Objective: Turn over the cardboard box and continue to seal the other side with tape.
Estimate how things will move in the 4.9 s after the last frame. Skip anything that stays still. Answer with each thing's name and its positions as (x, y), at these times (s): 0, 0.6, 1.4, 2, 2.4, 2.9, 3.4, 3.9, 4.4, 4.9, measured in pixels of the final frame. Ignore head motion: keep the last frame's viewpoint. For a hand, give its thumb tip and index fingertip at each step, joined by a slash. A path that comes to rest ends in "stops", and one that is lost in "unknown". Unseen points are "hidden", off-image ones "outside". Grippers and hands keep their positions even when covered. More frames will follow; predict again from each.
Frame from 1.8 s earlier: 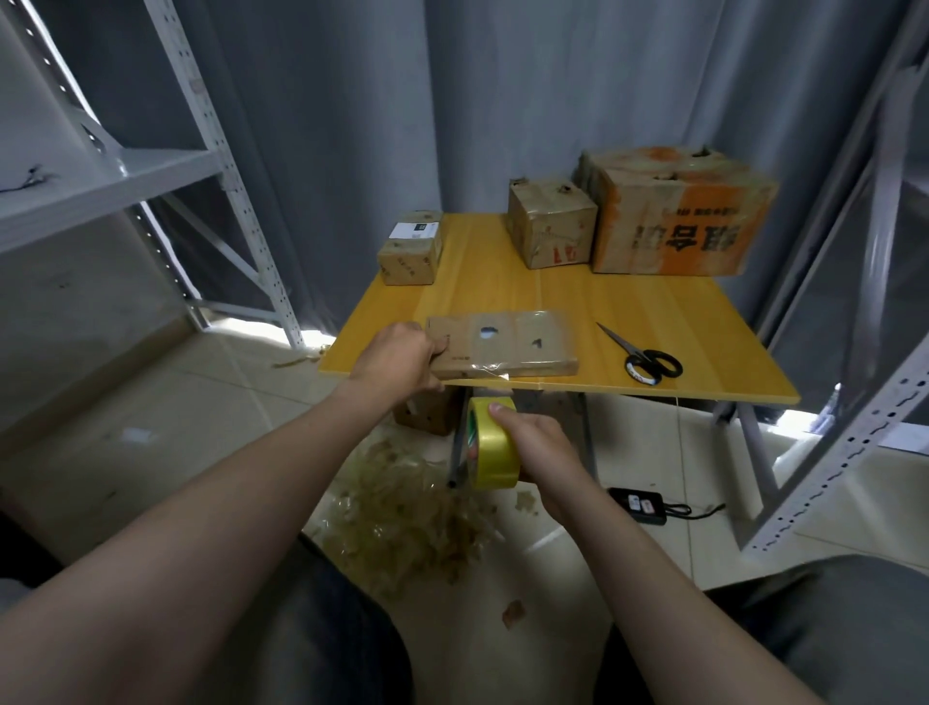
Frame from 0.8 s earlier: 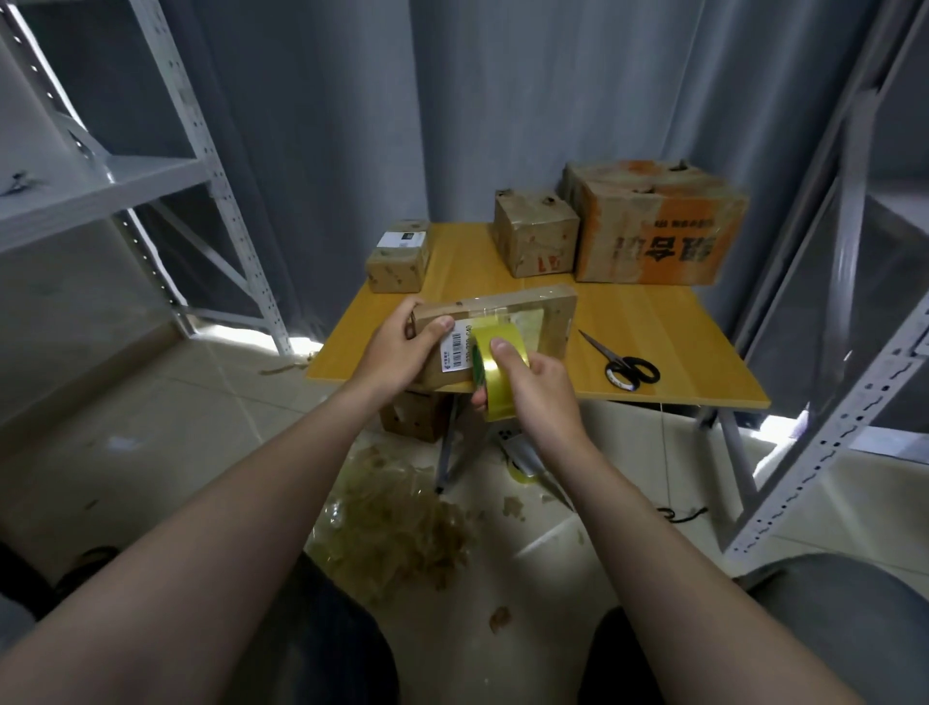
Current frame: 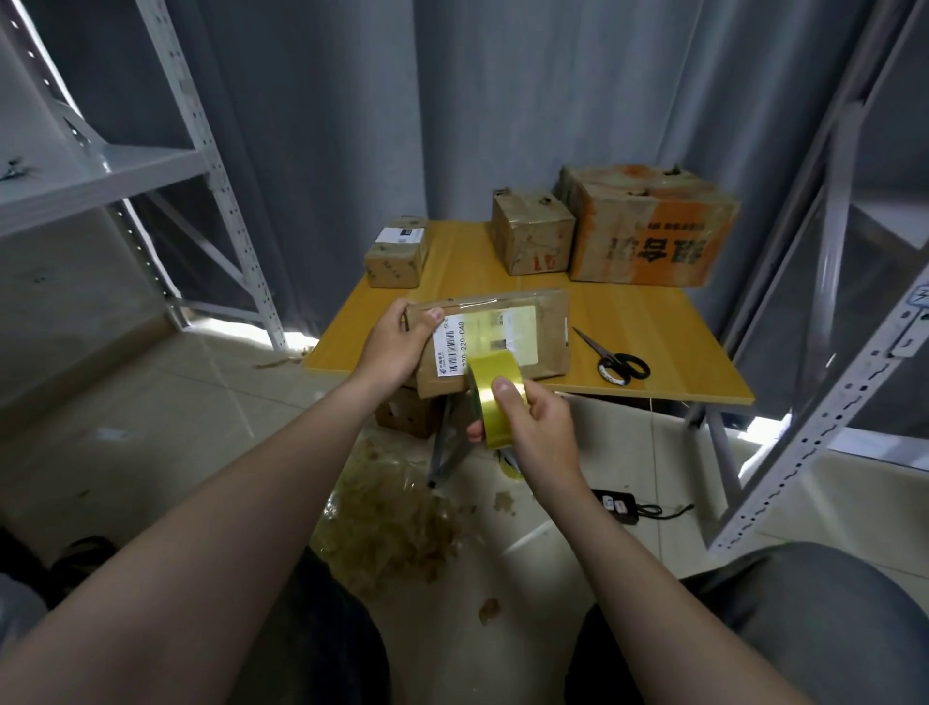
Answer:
flat cardboard box with yellow label: (492, 340) (492, 340) (496, 333) (494, 343) (495, 345) (492, 333) (471, 325) (478, 336) (494, 328) (487, 327)
yellow tape roll: (496, 397) (492, 431) (487, 419) (496, 400) (499, 439) (502, 408) (481, 358) (473, 342) (470, 337) (476, 371)
left hand: (438, 305)/(430, 316) (436, 304)/(429, 316) (452, 374)/(454, 320) (467, 385)/(462, 328) (464, 383)/(461, 331) (466, 349)/(461, 339) (442, 307)/(441, 308) (441, 306)/(446, 291) (444, 381)/(435, 283) (446, 387)/(441, 279)
right hand: (500, 377)/(485, 387) (503, 383)/(484, 420) (492, 367)/(479, 400) (497, 361)/(483, 389) (503, 399)/(486, 434) (508, 355)/(493, 391) (480, 310)/(465, 345) (468, 309)/(457, 325) (463, 313)/(454, 332) (472, 328)/(462, 354)

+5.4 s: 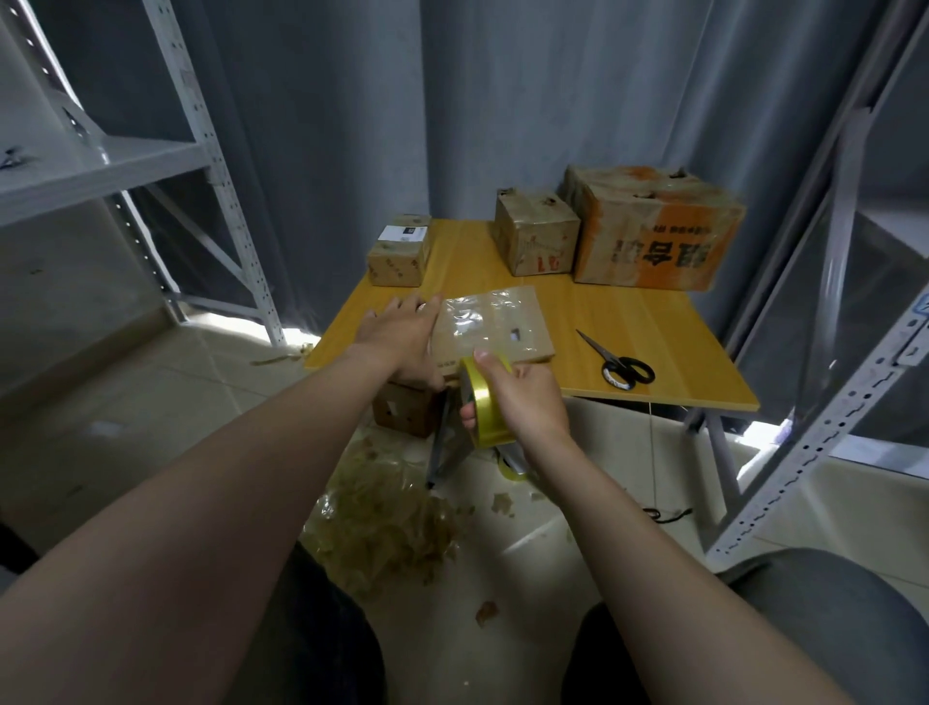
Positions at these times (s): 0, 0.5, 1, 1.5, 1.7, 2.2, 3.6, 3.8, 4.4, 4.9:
flat cardboard box with yellow label: (485, 329) (485, 331) (489, 360) (487, 362) (488, 362) (482, 357) stops
yellow tape roll: (485, 398) (483, 415) (478, 456) (474, 456) (473, 464) (462, 453) (474, 448) (475, 449) (472, 454) (469, 454)
black-handled scissors: (617, 363) (617, 363) (617, 363) (617, 363) (617, 363) (617, 363) (604, 359) (564, 317) (547, 400) (522, 400)
left hand: (444, 388)/(440, 291) (445, 388)/(438, 296) (439, 404)/(438, 323) (439, 402)/(441, 322) (438, 401)/(442, 321) (425, 388)/(425, 329) (473, 395)/(472, 396) (473, 394)/(471, 393) (475, 401)/(475, 404) (472, 398)/(470, 406)
right hand: (480, 352)/(475, 382) (492, 374)/(483, 405) (495, 416)/(496, 464) (484, 414)/(475, 460) (485, 421)/(478, 469) (471, 419)/(459, 441) (598, 367)/(628, 378) (571, 339)/(562, 356) (558, 428)/(589, 427) (529, 419)/(551, 417)

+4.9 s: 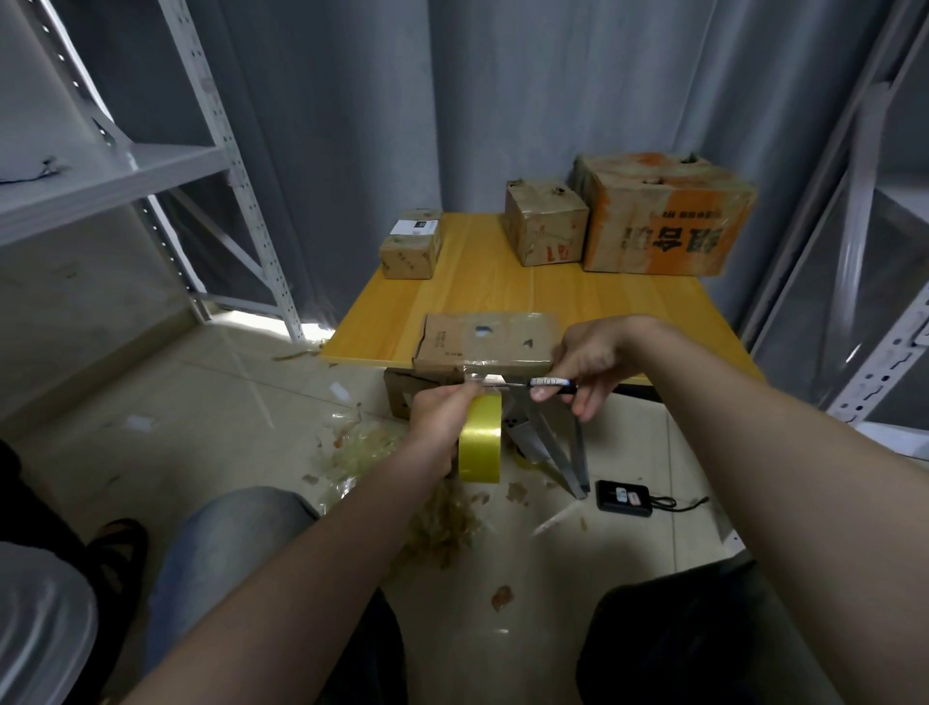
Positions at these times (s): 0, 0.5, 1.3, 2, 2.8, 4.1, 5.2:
yellow tape roll: (479, 438) (481, 435) (477, 443) (548, 420) (536, 252) (559, 260) (607, 273)
black-handled scissors: (528, 384) (528, 383) (520, 394) (605, 325) (609, 317) stops
left hand: (481, 384)/(479, 391) (482, 383)/(477, 397) (477, 395)/(472, 401) (561, 367)/(566, 365) (545, 230)/(536, 207) (563, 231)/(559, 217) (553, 325)/(551, 298)
right hand: (535, 402)/(559, 401) (538, 402)/(550, 398) (529, 418)/(548, 413) (595, 329)/(624, 343) (539, 219)/(542, 214) (561, 219)/(562, 218) (612, 288)/(611, 262)

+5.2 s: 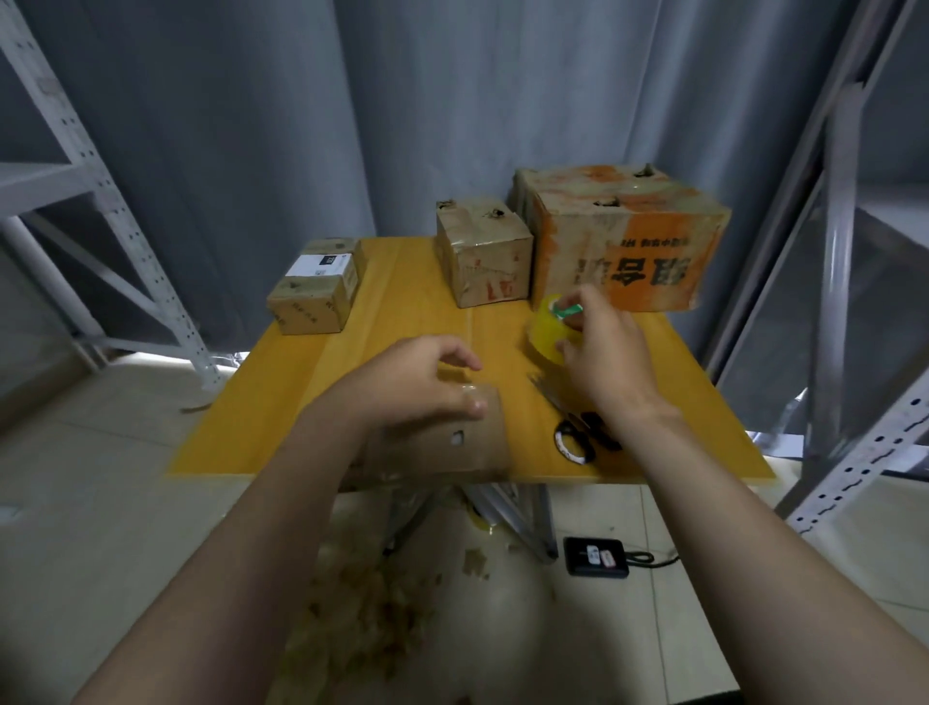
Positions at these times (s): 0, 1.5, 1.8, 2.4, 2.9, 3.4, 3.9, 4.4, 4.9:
flat cardboard box with yellow label: (428, 439) (421, 338) (418, 330) (448, 336) (462, 339) (436, 320) (461, 333) (457, 330) (445, 332)
yellow tape roll: (559, 331) (596, 343) stops
left hand: (491, 410)/(488, 369) (426, 285)/(380, 260) (400, 277)/(383, 277) (481, 336)/(450, 292) (460, 364)/(437, 289) (441, 314)/(395, 269) (512, 392)/(410, 282) (500, 394)/(406, 280) (464, 371)/(456, 327)
right hand: (567, 345)/(563, 312) (446, 267)/(425, 318) (424, 250)/(403, 289) (468, 259)/(503, 274) (531, 255)/(519, 300) (458, 267)/(471, 301) (477, 237)/(469, 291) (503, 249)/(477, 292) (450, 275)/(454, 296)

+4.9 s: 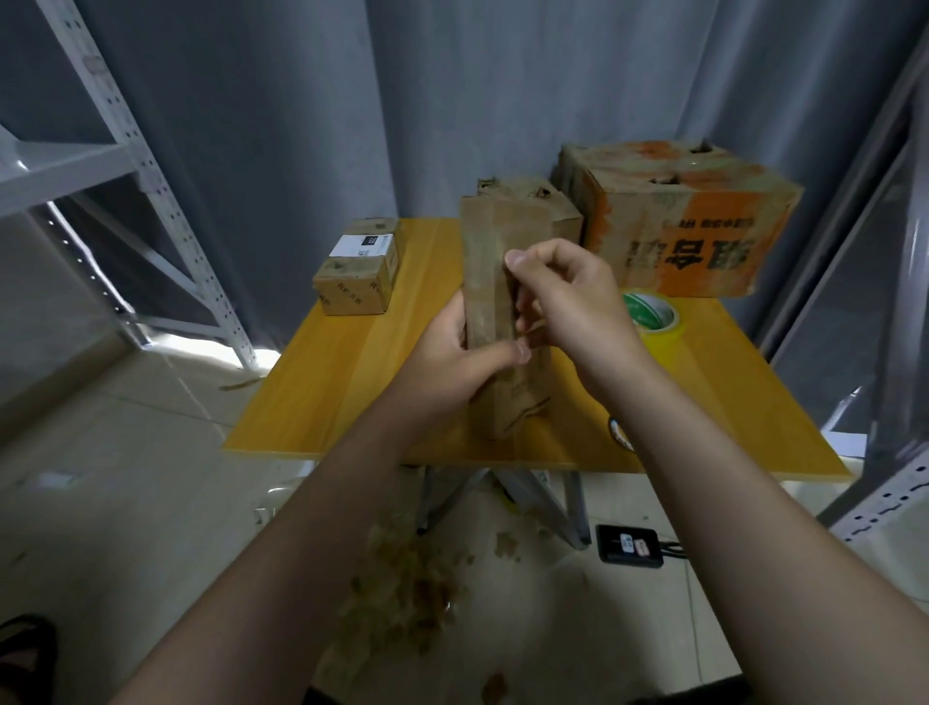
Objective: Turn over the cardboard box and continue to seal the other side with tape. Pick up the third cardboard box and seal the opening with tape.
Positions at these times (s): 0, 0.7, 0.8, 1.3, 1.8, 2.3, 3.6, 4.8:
flat cardboard box with yellow label: (504, 315) (544, 335) (543, 334) (523, 319) (410, 269) (426, 244) (437, 249) (437, 249)
medium cardboard box with red marks: (537, 211) (537, 211) (537, 211) (537, 211) (537, 211) (537, 211) (513, 207) (432, 434)
small cardboard box with white label: (359, 267) (359, 267) (359, 267) (359, 267) (359, 267) (339, 255) (377, 248) (377, 248)
left hand: (522, 355)/(513, 310) (535, 388)/(530, 291) (532, 384)/(530, 289) (498, 334)/(495, 292) (397, 269)/(392, 254) (347, 268)/(349, 251) (491, 234)/(499, 244) (419, 289)/(395, 279)
right hand: (512, 256)/(515, 277) (534, 247)/(568, 250) (535, 252)/(579, 246) (608, 220)/(550, 249) (481, 295)/(486, 335) (466, 265)/(459, 279) (531, 229)/(533, 242) (502, 288)/(505, 298)

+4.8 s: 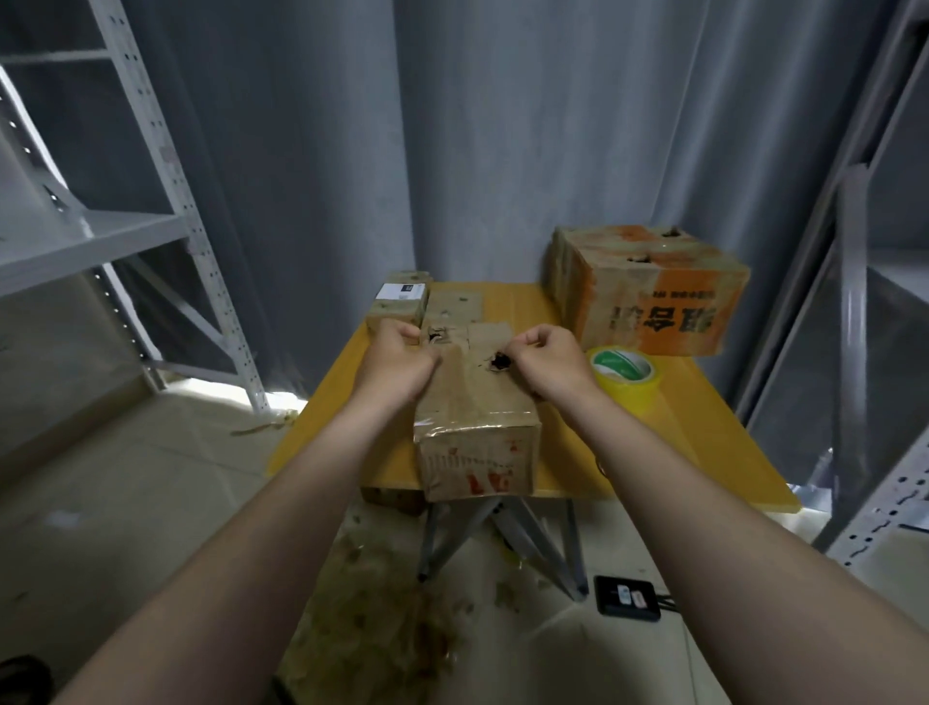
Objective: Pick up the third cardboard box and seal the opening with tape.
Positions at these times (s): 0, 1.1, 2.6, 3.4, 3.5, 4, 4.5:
medium cardboard box with red marks: (476, 411) (471, 393) (471, 392) (470, 394) (471, 396) (471, 395) (459, 405)
left hand: (439, 341)/(419, 333) (440, 345)/(436, 329) (429, 344)/(442, 327) (429, 344)/(444, 317) (430, 344)/(450, 326) (431, 344)/(444, 328) (514, 398)/(470, 361)
right hand: (506, 342)/(509, 350) (491, 362)/(501, 355) (487, 353)/(496, 352) (484, 345)/(496, 352) (474, 354)/(496, 352) (480, 361)/(495, 352) (501, 357)/(498, 365)

